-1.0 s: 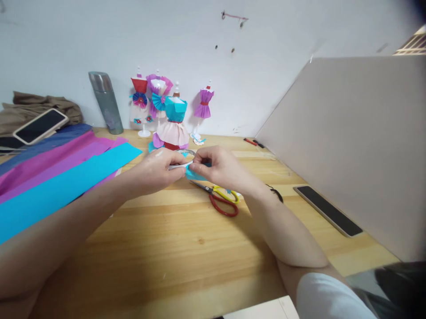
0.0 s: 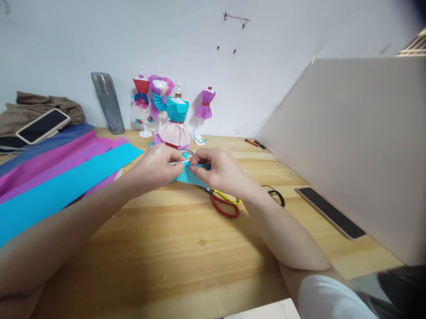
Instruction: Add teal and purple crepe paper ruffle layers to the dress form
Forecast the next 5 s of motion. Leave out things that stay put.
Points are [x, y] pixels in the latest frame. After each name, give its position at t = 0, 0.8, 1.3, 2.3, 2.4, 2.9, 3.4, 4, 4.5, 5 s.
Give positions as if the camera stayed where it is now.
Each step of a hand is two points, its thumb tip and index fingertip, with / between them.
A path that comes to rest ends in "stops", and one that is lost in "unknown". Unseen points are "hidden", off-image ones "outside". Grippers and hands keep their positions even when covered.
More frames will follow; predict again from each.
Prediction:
right hand: [195, 167]/[194, 172] [191, 165]/[189, 168] [191, 163]/[197, 163] [191, 165]/[195, 169] [191, 167]/[194, 170] [192, 163]/[196, 167] [191, 166]/[192, 170] [190, 163]/[195, 168] [190, 163]/[194, 167] [192, 162]/[199, 165]

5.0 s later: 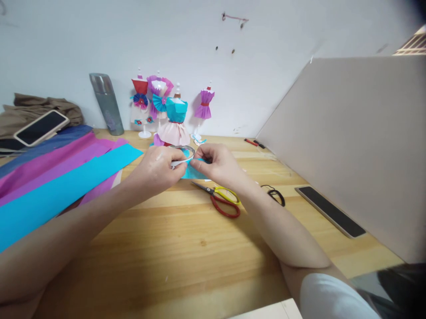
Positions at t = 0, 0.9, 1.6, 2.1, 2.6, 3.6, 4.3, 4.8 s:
right hand: [192, 163]/[199, 166] [191, 161]/[193, 159] [194, 164]/[198, 168] [193, 164]/[194, 168] [192, 163]/[194, 166] [195, 165]/[199, 167] [195, 166]/[196, 169] [200, 162]/[200, 162]

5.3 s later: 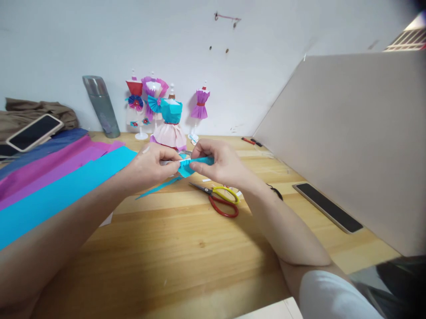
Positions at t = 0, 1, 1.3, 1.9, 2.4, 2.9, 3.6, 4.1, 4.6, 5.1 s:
teal crepe paper ruffle: [188, 167] [188, 166] [189, 166] [194, 174] [213, 152] [202, 156] [190, 170] [194, 173] [191, 165] [191, 167]
thin white tape roll: [178, 157] [178, 156] [179, 156] [186, 161] [190, 127] [187, 132] [185, 149] [175, 160] [173, 155] [173, 154]
left hand: [186, 165]/[180, 173] [187, 163]/[180, 172] [186, 164]/[180, 173] [185, 165]/[191, 160] [205, 178]/[193, 168] [192, 162]/[188, 173] [175, 149]/[175, 157] [178, 173]/[169, 185] [174, 163]/[172, 175] [173, 163]/[168, 176]
right hand: [193, 164]/[195, 163] [194, 161]/[196, 163] [192, 162]/[196, 163] [194, 170]/[197, 171] [211, 146]/[213, 145] [202, 148]/[206, 146] [193, 162]/[193, 162] [188, 170]/[183, 169] [189, 163]/[193, 162] [192, 165]/[194, 169]

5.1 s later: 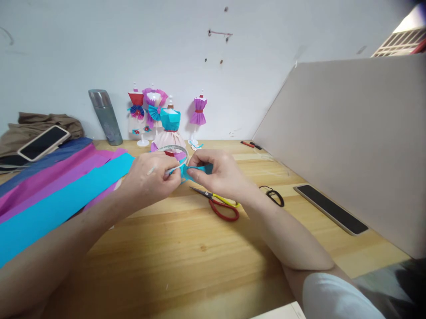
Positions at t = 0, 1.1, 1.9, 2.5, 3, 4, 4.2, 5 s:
left hand: [173, 168]/[168, 181] [173, 169]/[169, 182] [176, 169]/[173, 180] [177, 169]/[174, 178] [176, 169]/[174, 179] [179, 170]/[175, 181] [178, 170]/[177, 179] [174, 165]/[172, 178]

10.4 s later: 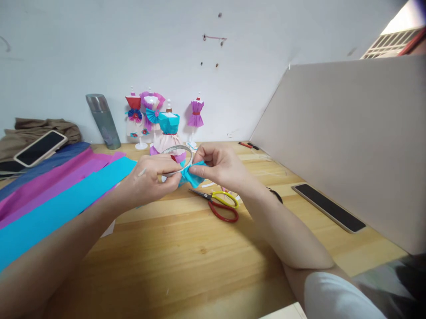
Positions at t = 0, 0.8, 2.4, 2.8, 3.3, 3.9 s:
teal crepe paper ruffle: [192, 175] [193, 175] [195, 181] [187, 177] [189, 186] [191, 184]
thin white tape roll: [176, 160] [177, 160] [178, 166] [179, 165] [181, 172] [183, 173]
left hand: [178, 171]/[177, 182] [180, 172]/[178, 183] [182, 178]/[175, 189] [178, 174]/[177, 184] [182, 184]/[179, 192] [184, 182]/[178, 191]
right hand: [185, 173]/[196, 167] [193, 171]/[202, 169] [190, 176]/[199, 173] [191, 172]/[198, 175] [192, 179]/[200, 181] [198, 174]/[197, 176]

